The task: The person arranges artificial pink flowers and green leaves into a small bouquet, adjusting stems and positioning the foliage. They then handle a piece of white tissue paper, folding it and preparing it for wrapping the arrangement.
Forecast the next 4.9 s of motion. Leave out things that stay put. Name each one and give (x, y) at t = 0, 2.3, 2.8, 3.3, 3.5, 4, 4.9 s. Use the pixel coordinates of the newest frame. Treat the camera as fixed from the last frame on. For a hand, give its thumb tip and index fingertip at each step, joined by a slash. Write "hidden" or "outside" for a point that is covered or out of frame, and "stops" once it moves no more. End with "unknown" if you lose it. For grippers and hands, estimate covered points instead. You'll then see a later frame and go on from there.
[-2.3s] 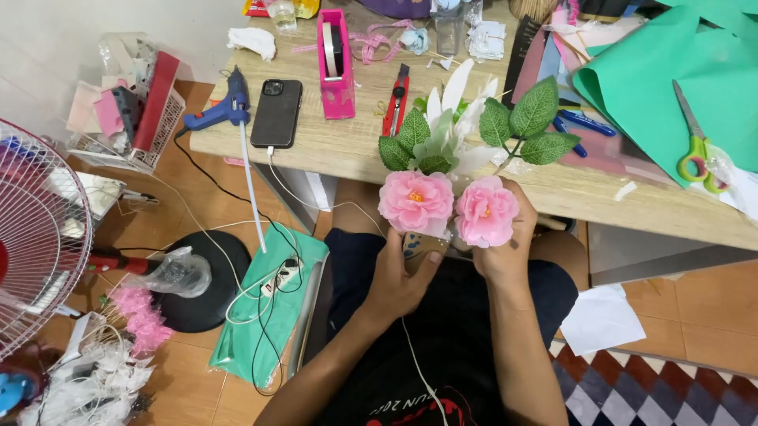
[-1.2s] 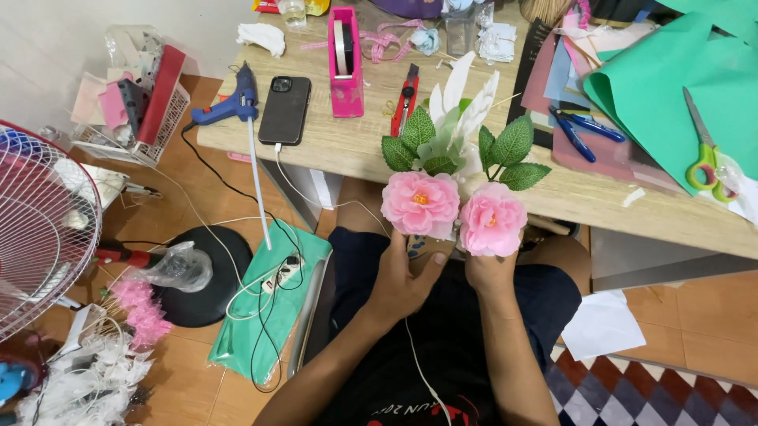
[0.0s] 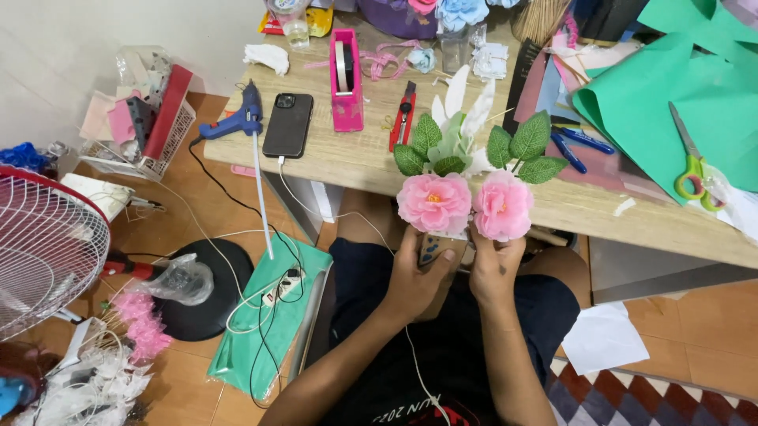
pink flower bouquet on cardboard holder: (456, 206) (454, 210) (458, 217) (472, 220) (471, 218) (440, 197) (427, 216)
dark green three-leaf rose sprig: (424, 149) (430, 159) (442, 168) (454, 167) (453, 165) (409, 144) (392, 163)
dark green three-leaf rose sprig: (525, 148) (509, 155) hidden hidden hidden (491, 144) (483, 163)
left hand: (452, 249)/(437, 213) (434, 230)/(442, 229) (449, 236)/(445, 218) (456, 244)/(450, 243) (456, 243)/(443, 253) (429, 222)/(432, 209) (428, 230)/(413, 210)
right hand: (472, 220)/(481, 202) (600, 320)/(608, 314) (501, 132)/(466, 143) (485, 152)/(478, 148) (479, 153)/(481, 152) (441, 253)/(470, 214) (407, 265)/(408, 256)

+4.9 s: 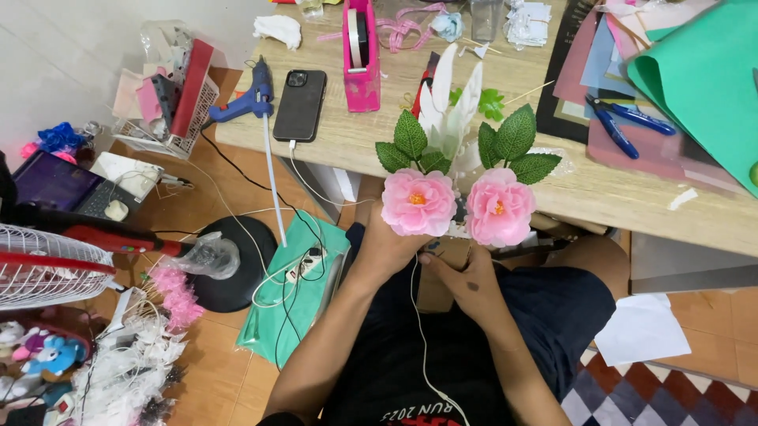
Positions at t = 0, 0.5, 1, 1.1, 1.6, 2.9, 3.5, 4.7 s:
pink flower bouquet on cardboard holder: (448, 206) (452, 205) (450, 208) (450, 206) (453, 205) (439, 208) (538, 187) (397, 176)
pale green leaf on a stick: hidden hidden hidden hidden (437, 135) (292, 67) (517, 50) (519, 71)
dark green three-leaf rose sprig: (410, 147) (414, 144) (402, 156) (399, 155) (409, 143) (390, 165) (523, 113) (394, 101)
dark green three-leaf rose sprig: (514, 147) (518, 145) (508, 145) (506, 143) (514, 143) (478, 139) (622, 136) (330, 141)
left hand: (447, 222)/(432, 199) (446, 220)/(434, 202) (445, 218)/(435, 198) (446, 218)/(435, 196) (445, 215)/(436, 184) (351, 133)/(356, 131) (459, 90)/(468, 100) (421, 196)/(413, 170)
right hand: (424, 257)/(425, 248) (423, 254)/(429, 235) (420, 256)/(428, 231) (420, 256)/(429, 230) (436, 245)/(453, 204) (426, 225)/(442, 194) (496, 228)/(518, 205) (445, 201)/(438, 163)

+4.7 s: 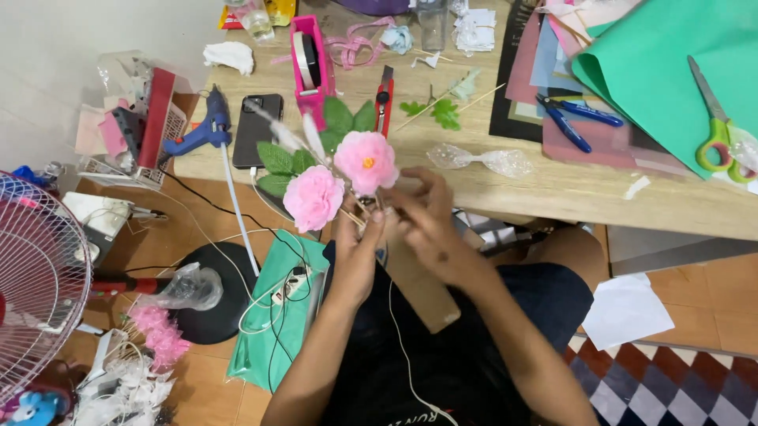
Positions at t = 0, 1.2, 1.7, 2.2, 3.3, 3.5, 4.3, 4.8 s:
pink flower bouquet on cardboard holder: (355, 195) (398, 190) (402, 194) (403, 196) (407, 202) (411, 207) stops
bright green lobed leaf sprig: (434, 111) (429, 217) (424, 209) (426, 208) (428, 217) (434, 227) (434, 224) (428, 225)
dark green three-leaf rose sprig: (343, 122) (358, 144) (361, 146) (363, 145) (368, 149) (376, 153) stops
dark green three-leaf rose sprig: (283, 168) (434, 129) (442, 133) (444, 132) (453, 137) (463, 140) stops
left hand: (380, 213)/(372, 188) (415, 234)/(411, 197) (417, 245)/(411, 199) (417, 245)/(397, 190) (421, 258)/(405, 201) (429, 264)/(417, 206) (417, 257)/(408, 199) (404, 237)/(393, 272)
right hand: (402, 218)/(392, 180) (418, 222)/(417, 226) (401, 221)/(403, 230) (418, 219)/(416, 226) (416, 233)/(417, 240) (419, 237)/(417, 239) (422, 238)/(422, 253) (423, 231)/(426, 254)

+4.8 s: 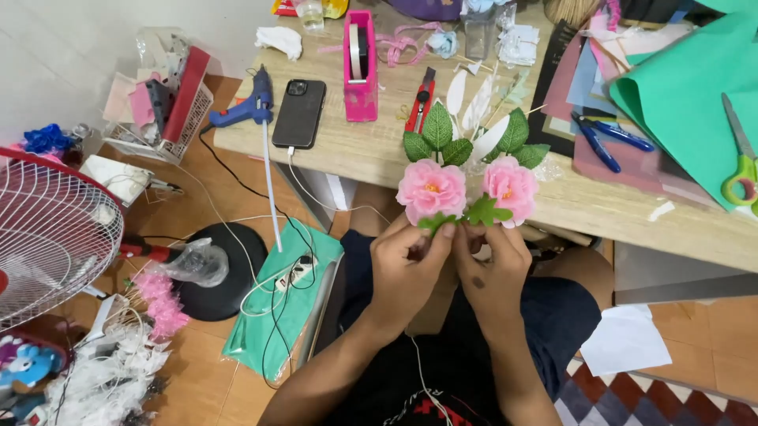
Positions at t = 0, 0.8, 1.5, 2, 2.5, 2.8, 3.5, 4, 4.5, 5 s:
pink flower bouquet on cardboard holder: (457, 195) (448, 197) (450, 202) (460, 204) (452, 191) (447, 192) (465, 194) (484, 189) (483, 195) (480, 204)
bright green lobed leaf sprig: (467, 217) (473, 216) (475, 235) (485, 241) (461, 222) (459, 220) (472, 233) (485, 231) (485, 237) (492, 242)
dark green three-leaf rose sprig: (436, 140) (415, 139) (415, 143) (431, 143) (419, 129) (413, 131) (436, 131) (464, 124) (460, 135) (460, 144)
dark green three-leaf rose sprig: (515, 141) (506, 134) (508, 137) (526, 142) (509, 134) (500, 134) (526, 139) (552, 141) (549, 149) (546, 145)
left hand: (449, 222)/(433, 255) (463, 234)/(462, 203) (452, 238)/(460, 210) (455, 247)/(453, 204) (446, 229)/(444, 214) (448, 226)/(437, 213) (460, 229)/(461, 222) (475, 226)/(479, 219) (477, 235)/(477, 225) (460, 211)/(460, 203)
right hand: (462, 222)/(464, 243) (482, 238)/(482, 224) (478, 245)/(511, 215) (546, 245)/(531, 188) (455, 236)/(467, 200) (454, 236)/(465, 199) (468, 240)/(467, 227) (485, 239)/(484, 230) (482, 245)/(483, 237) (474, 244)/(484, 256)

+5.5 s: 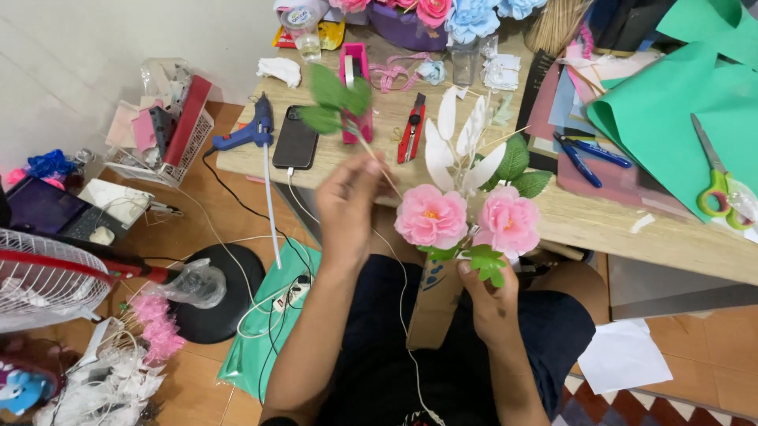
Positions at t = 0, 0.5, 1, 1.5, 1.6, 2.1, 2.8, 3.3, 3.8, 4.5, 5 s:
pink flower bouquet on cardboard holder: (459, 221) (467, 211) (472, 208) (473, 216) (472, 228) (457, 235) (470, 236) (473, 235) (475, 236) (474, 230) (460, 209)
bright green lobed leaf sprig: (473, 259) (479, 245) (485, 243) (479, 255) (483, 264) (470, 274) (479, 275) (482, 274) (488, 274) (486, 268) (467, 242)
dark green three-leaf rose sprig: (336, 102) (379, 185) (388, 182) (391, 156) (358, 145) (376, 149) (410, 140) (422, 148) (421, 178) (429, 196) (412, 170)
dark green three-leaf rose sprig: (516, 167) (517, 160) (525, 161) (532, 167) (528, 171) (512, 176) (531, 179) (531, 181) (533, 181) (530, 179) (509, 157)
left hand: (373, 168)/(377, 159) (414, 216)/(416, 212) (422, 217)/(424, 212) (418, 209)/(421, 201) (393, 196)/(400, 187) (411, 206)/(416, 194) (430, 209)/(435, 194) (436, 223)/(442, 207) (431, 228)/(441, 223) (432, 240)/(443, 239) (447, 255)/(446, 233)
right hand: (463, 262)/(469, 267) (463, 250)/(470, 260) (470, 253)/(475, 253) (452, 254)/(459, 226) (453, 259)/(461, 231) (437, 256)/(441, 268) (454, 264)/(464, 231) (457, 263)/(462, 255) (456, 262)/(452, 243) (455, 263)/(448, 269) (451, 254)/(446, 227)

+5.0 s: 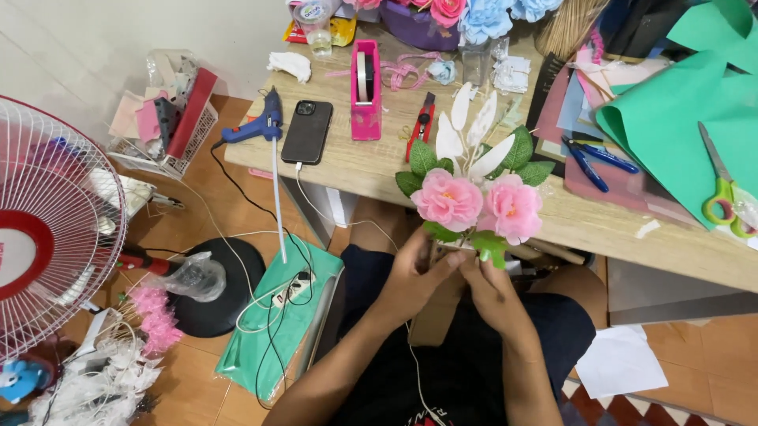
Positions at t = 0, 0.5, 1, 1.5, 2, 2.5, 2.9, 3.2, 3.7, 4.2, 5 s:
pink flower bouquet on cardboard holder: (469, 208) (477, 200) (458, 207) (456, 211) (454, 214) (472, 216) (456, 200) (458, 200) (463, 200) (458, 205) (473, 195)
bright green lobed leaf sprig: (475, 241) (474, 230) (459, 238) (456, 239) (452, 242) (471, 248) (458, 225) (462, 225) (468, 228) (467, 233) (477, 223)
dark green three-leaf rose sprig: (422, 168) (431, 151) (413, 163) (411, 167) (409, 169) (428, 168) (412, 155) (417, 158) (422, 160) (417, 164) (430, 152)
dark green three-leaf rose sprig: (520, 157) (532, 156) (513, 164) (503, 174) (510, 188) (591, 143) (625, 189) (613, 183) (605, 165) (566, 154) (577, 162)
left hand: (456, 254)/(455, 232) (455, 245)/(456, 225) (443, 250)/(446, 231) (444, 250)/(445, 226) (442, 252)/(442, 226) (449, 261)/(448, 240) (447, 237)/(445, 225) (458, 237)/(451, 231) (463, 238)/(452, 232) (461, 246)/(455, 228) (477, 241)/(469, 213)
right hand: (459, 252)/(454, 225) (499, 213)/(500, 204) (484, 221)/(483, 217) (475, 228)/(472, 221) (477, 238)/(471, 221) (560, 188)/(552, 185) (564, 221)/(569, 218) (549, 220)/(552, 216) (549, 212)/(549, 207) (523, 209)/(525, 205) (512, 228)/(527, 220)

